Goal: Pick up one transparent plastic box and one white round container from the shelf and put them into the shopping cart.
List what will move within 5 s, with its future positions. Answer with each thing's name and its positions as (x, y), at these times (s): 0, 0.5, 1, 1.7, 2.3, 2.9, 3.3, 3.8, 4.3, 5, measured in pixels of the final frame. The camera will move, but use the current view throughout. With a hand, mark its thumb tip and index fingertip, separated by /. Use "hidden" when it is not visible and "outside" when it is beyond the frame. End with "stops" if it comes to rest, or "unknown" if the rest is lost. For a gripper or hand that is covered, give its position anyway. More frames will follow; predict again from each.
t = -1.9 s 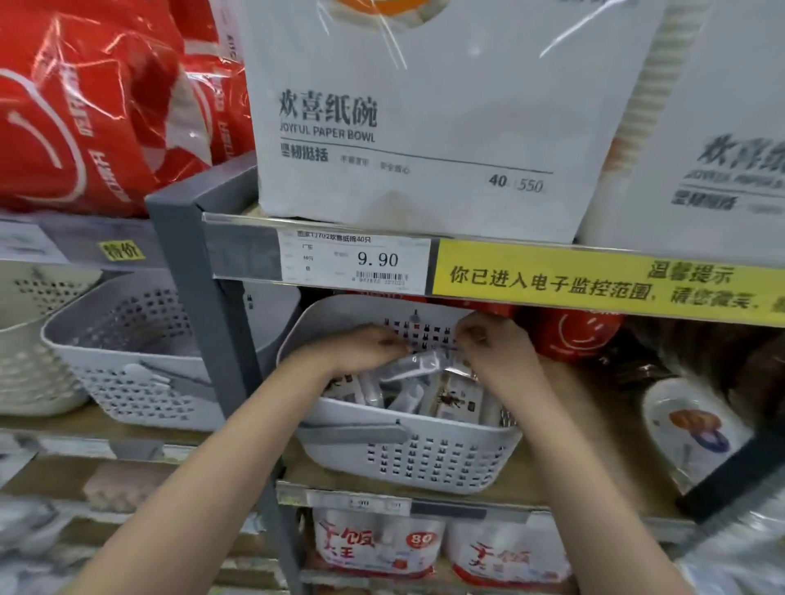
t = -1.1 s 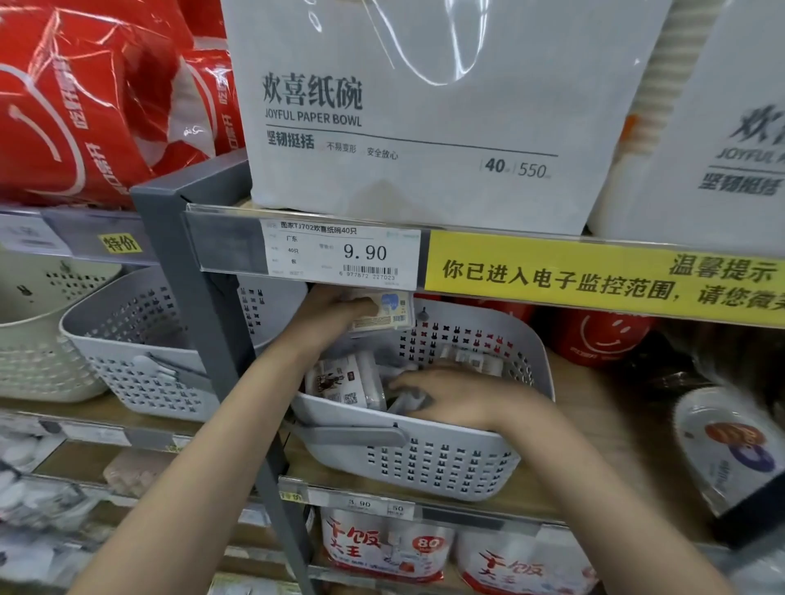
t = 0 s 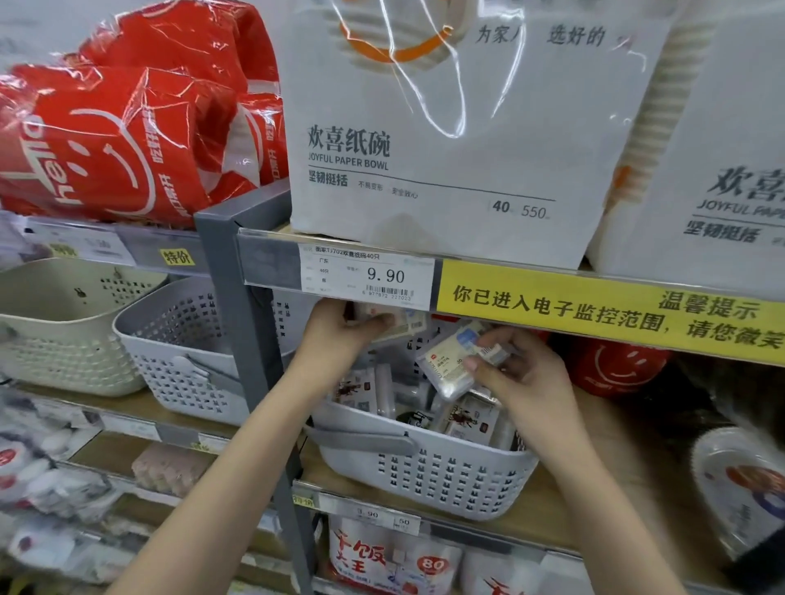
flat clear floss box with yellow and blue label: (392, 323) (196, 441) outside outside outside outside outside outside outside outside
flat clear floss box with yellow and blue label: (462, 358) (340, 417) outside outside outside outside outside outside outside hidden
left hand: (390, 316)/(388, 289) (188, 454)/(188, 400) outside outside outside outside outside outside outside outside
right hand: (463, 360)/(475, 349) (362, 433)/(396, 370) outside outside outside outside outside outside outside outside

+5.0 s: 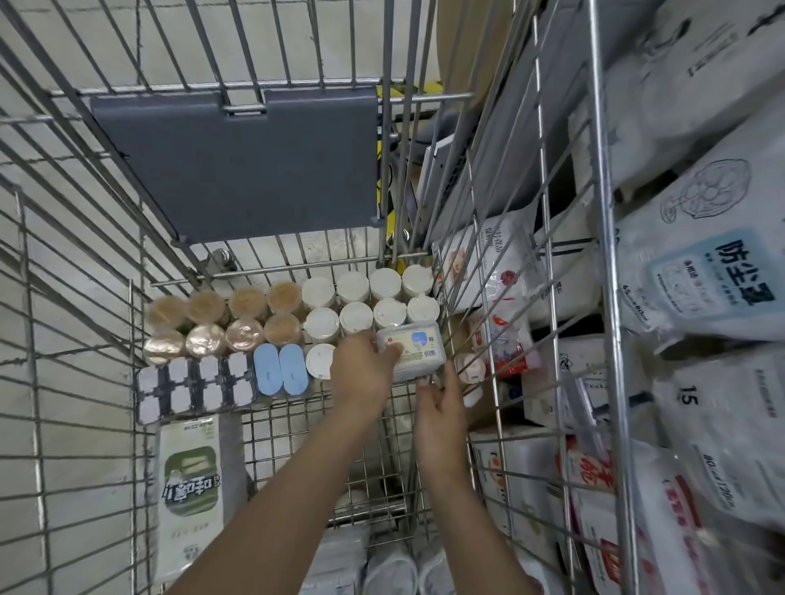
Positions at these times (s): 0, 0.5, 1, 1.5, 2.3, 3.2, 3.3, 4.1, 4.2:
left hand: (396, 340)/(382, 344) (334, 416)/(324, 392) outside unknown
right hand: (422, 383)/(443, 353) (414, 447)/(419, 414) outside unknown

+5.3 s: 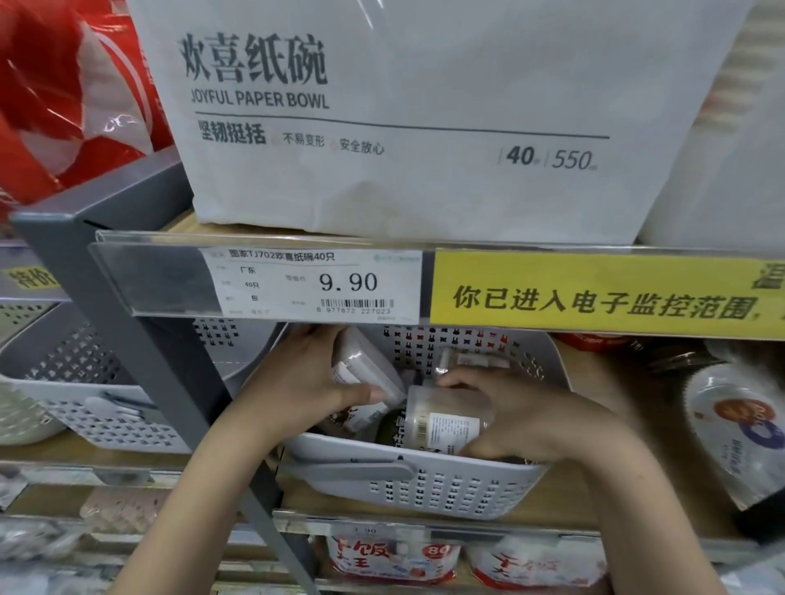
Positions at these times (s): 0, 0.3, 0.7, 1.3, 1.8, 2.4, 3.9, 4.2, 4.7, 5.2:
square cotton swab box with white lid: (363, 380) (359, 348) (345, 368) outside hidden hidden outside outside outside outside
square cotton swab box with white lid: (446, 421) (438, 396) (471, 371) (326, 549) outside outside outside outside outside outside
left hand: (388, 390)/(364, 299) (376, 362)/(352, 306) (379, 409)/(297, 331) outside unknown
right hand: (451, 449)/(423, 372) (439, 431)/(451, 359) (455, 418)/(468, 326) outside/(312, 402) outside unknown

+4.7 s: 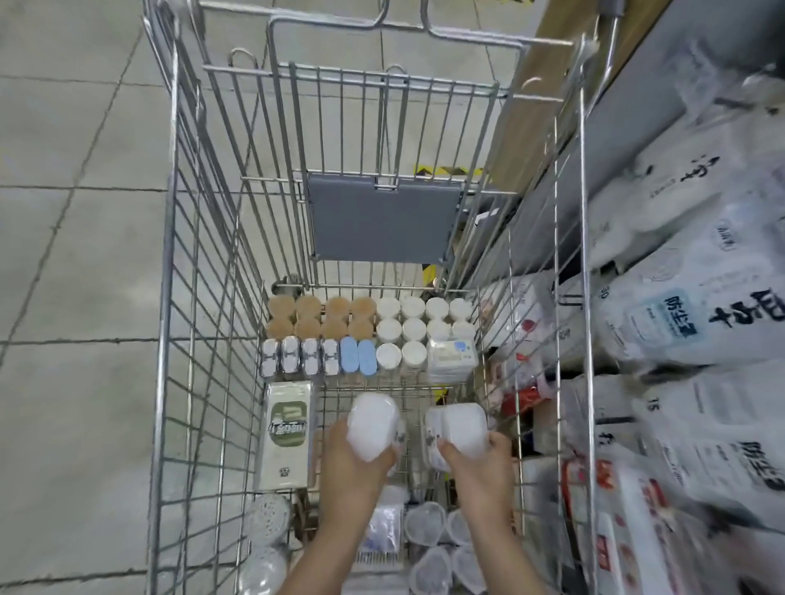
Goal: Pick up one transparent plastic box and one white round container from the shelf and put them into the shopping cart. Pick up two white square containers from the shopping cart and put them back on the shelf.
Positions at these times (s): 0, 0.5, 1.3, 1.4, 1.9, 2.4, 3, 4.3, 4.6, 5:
square cotton swab box with white lid: (375, 428) (410, 399) (429, 398) (425, 401) (425, 401) (425, 401) (425, 401) hidden hidden hidden
square cotton swab box with white lid: (456, 434) (453, 409) (464, 399) (459, 402) (459, 402) (459, 402) (459, 402) hidden hidden hidden
left hand: (396, 441)/(356, 413) (429, 416)/(402, 397) (416, 413)/(410, 393) (406, 421)/(402, 401) outside/(359, 590) outside unknown
right hand: (440, 439)/(479, 430) (447, 412)/(466, 410) (466, 446)/(478, 414) (468, 453)/(480, 422) outside/(460, 564) outside unknown

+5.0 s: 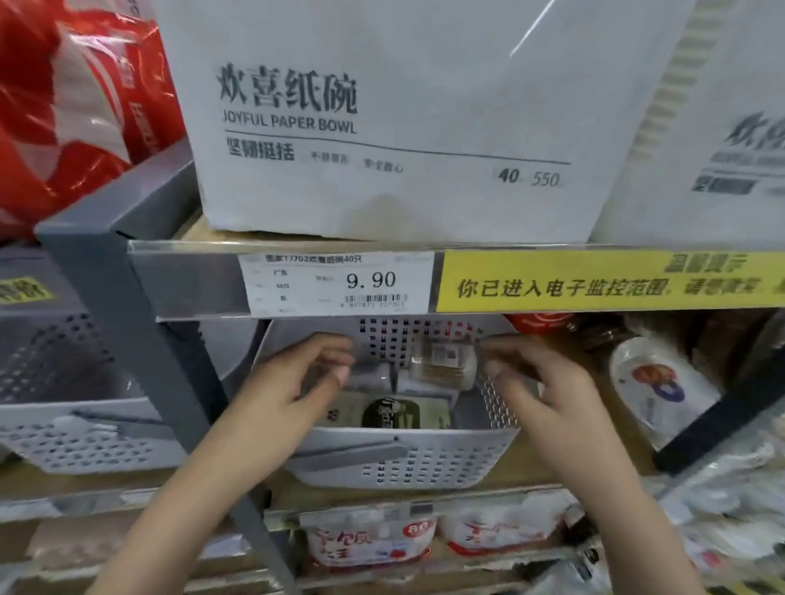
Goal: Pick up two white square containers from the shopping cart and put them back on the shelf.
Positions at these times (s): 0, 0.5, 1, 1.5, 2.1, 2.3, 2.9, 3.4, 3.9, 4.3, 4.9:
round clear cotton swab jar: (442, 364) (436, 360) (463, 350) (478, 354) (470, 347) (466, 348) (462, 339) (452, 340) outside hidden hidden
white rounded floss pick container: (368, 377) (368, 377) (368, 377) (368, 377) (382, 378) (381, 378) (372, 344) (355, 380) outside hidden hidden
left hand: (347, 373)/(365, 352) (342, 382)/(356, 353) (345, 386)/(355, 359) (371, 406)/(375, 373) (389, 382)/(375, 375) (387, 385)/(377, 371) (387, 364)/(364, 322) (386, 419)/(339, 345) unknown
right hand: (483, 363)/(468, 350) (448, 373)/(441, 342) (450, 356)/(480, 367) (453, 374)/(478, 332) (453, 374)/(471, 322) (454, 380)/(472, 318) (456, 372)/(469, 316) (442, 385)/(446, 308) outside unknown

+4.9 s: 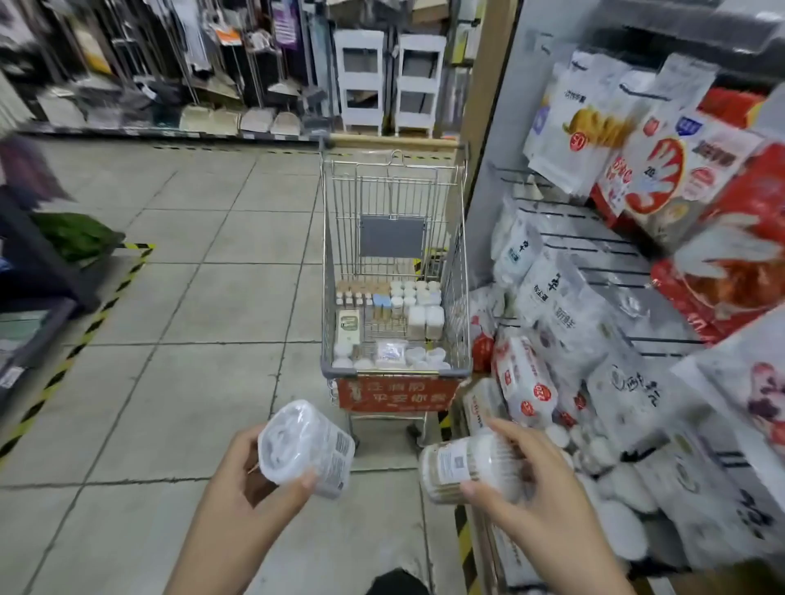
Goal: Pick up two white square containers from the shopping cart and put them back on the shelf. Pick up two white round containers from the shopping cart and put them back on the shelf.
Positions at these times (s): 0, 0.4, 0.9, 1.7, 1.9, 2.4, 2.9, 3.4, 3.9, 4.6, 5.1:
round clear cotton swab jar: (470, 467) (435, 333) (452, 293) (442, 314) (442, 318) (439, 316) (399, 321) (364, 346) (360, 343) hidden hidden
white rounded floss pick container: (305, 449) (334, 323) (387, 266) (435, 324) (436, 332) (438, 338) (433, 334) (433, 334) (433, 334) (433, 334) hidden
left hand: (322, 482)/(301, 441) (344, 349)/(323, 328) (391, 286)/(384, 267) (436, 334)/(433, 330) (438, 340)/(433, 334) (434, 340)/(436, 339) (370, 294)/(370, 288) (334, 312)/(325, 298) (332, 315)/(324, 300) (404, 283)/(407, 267) outside/(724, 594)
right hand: (459, 490)/(480, 428) (429, 346)/(441, 306) (444, 299)/(458, 278) (437, 319)/(446, 310) (436, 323)/(446, 313) (434, 319)/(445, 312) (392, 323)/(403, 313) (365, 352)/(364, 335) (361, 345)/(361, 333) (452, 345)/(448, 333) outside

